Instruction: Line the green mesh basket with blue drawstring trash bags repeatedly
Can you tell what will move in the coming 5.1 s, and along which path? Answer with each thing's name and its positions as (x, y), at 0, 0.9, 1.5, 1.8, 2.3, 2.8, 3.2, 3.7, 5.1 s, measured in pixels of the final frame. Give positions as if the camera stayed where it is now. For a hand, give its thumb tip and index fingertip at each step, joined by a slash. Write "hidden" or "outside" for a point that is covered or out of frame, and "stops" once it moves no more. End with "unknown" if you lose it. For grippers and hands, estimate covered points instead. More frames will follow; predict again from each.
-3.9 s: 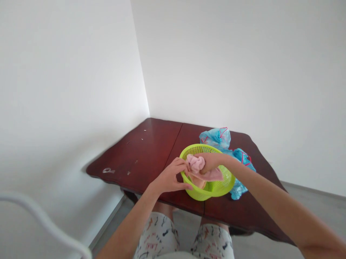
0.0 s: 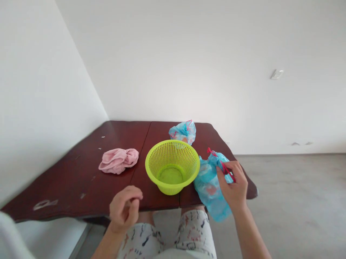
blue drawstring trash bag: (214, 186) (209, 199) (210, 202) (212, 204) (213, 202) (215, 205) (212, 209) (212, 211) (206, 209)
left hand: (138, 198)/(140, 196) (191, 189)/(191, 188) (199, 203)/(192, 195) (195, 202)/(189, 202) (190, 199)/(190, 192) (193, 189)/(186, 185) (184, 185)/(184, 185) (191, 193)/(191, 195) (174, 177)/(175, 180)
right hand: (218, 167)/(220, 168) (212, 179)/(212, 182) (210, 185)/(210, 172) (223, 172)/(220, 178) (229, 163)/(225, 166) (198, 194)/(198, 191) (205, 188)/(203, 190) (205, 188)/(206, 182) (206, 183)/(206, 190)

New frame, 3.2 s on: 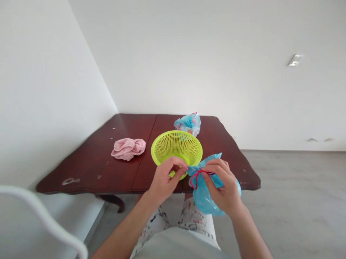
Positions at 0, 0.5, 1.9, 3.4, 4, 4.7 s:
blue drawstring trash bag: (210, 189) (210, 189) (204, 188) (197, 206) stops
left hand: (185, 168)/(185, 169) (192, 175)/(192, 177) (176, 161)/(177, 164) (192, 177)/(189, 181) (165, 157)/(167, 164) (185, 180)/(184, 179)
right hand: (205, 172)/(202, 173) (205, 171)/(206, 166) (206, 167)/(205, 174) (198, 178)/(197, 181) (207, 172)/(207, 179) (213, 172)/(208, 169)

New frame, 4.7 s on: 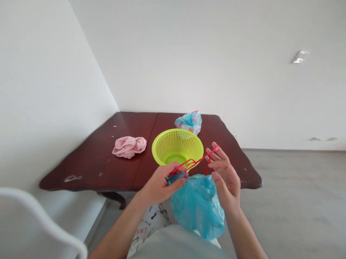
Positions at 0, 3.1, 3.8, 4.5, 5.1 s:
blue drawstring trash bag: (198, 203) (217, 223) (207, 200) (245, 156) (228, 164)
left hand: (185, 178)/(185, 177) (201, 186)/(212, 187) (187, 166)/(207, 153) (230, 199)/(230, 178) (226, 182)/(206, 179)
right hand: (214, 171)/(209, 168) (225, 214)/(223, 217) (231, 169)/(228, 176) (252, 112)/(250, 125) (251, 124)/(253, 138)

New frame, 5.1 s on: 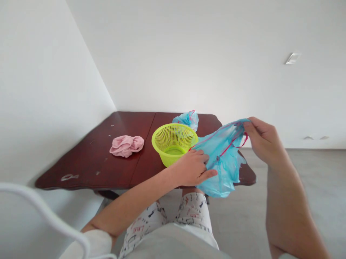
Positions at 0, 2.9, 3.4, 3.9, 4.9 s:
blue drawstring trash bag: (221, 160) hidden hidden (215, 161) (212, 148)
white and orange plastic bag: hidden (129, 112) (150, 124) stops
left hand: (219, 177)/(200, 175) (124, 118)/(117, 108) (153, 133)/(148, 119) (145, 140)/(140, 129) (140, 160)/(141, 157)

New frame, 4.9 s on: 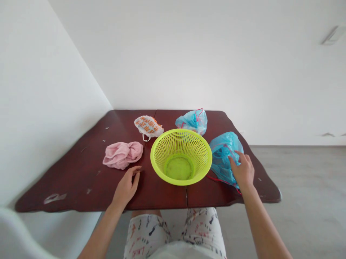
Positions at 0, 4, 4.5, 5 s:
blue drawstring trash bag: (225, 157) (219, 205) (220, 188) (218, 190)
left hand: (139, 173)/(140, 168) (212, 238)/(215, 240) (206, 218)/(214, 224) (207, 222)/(200, 231)
right hand: (231, 156)/(234, 153) (222, 168)/(224, 163) (233, 151)/(244, 141) (223, 162)/(235, 157)

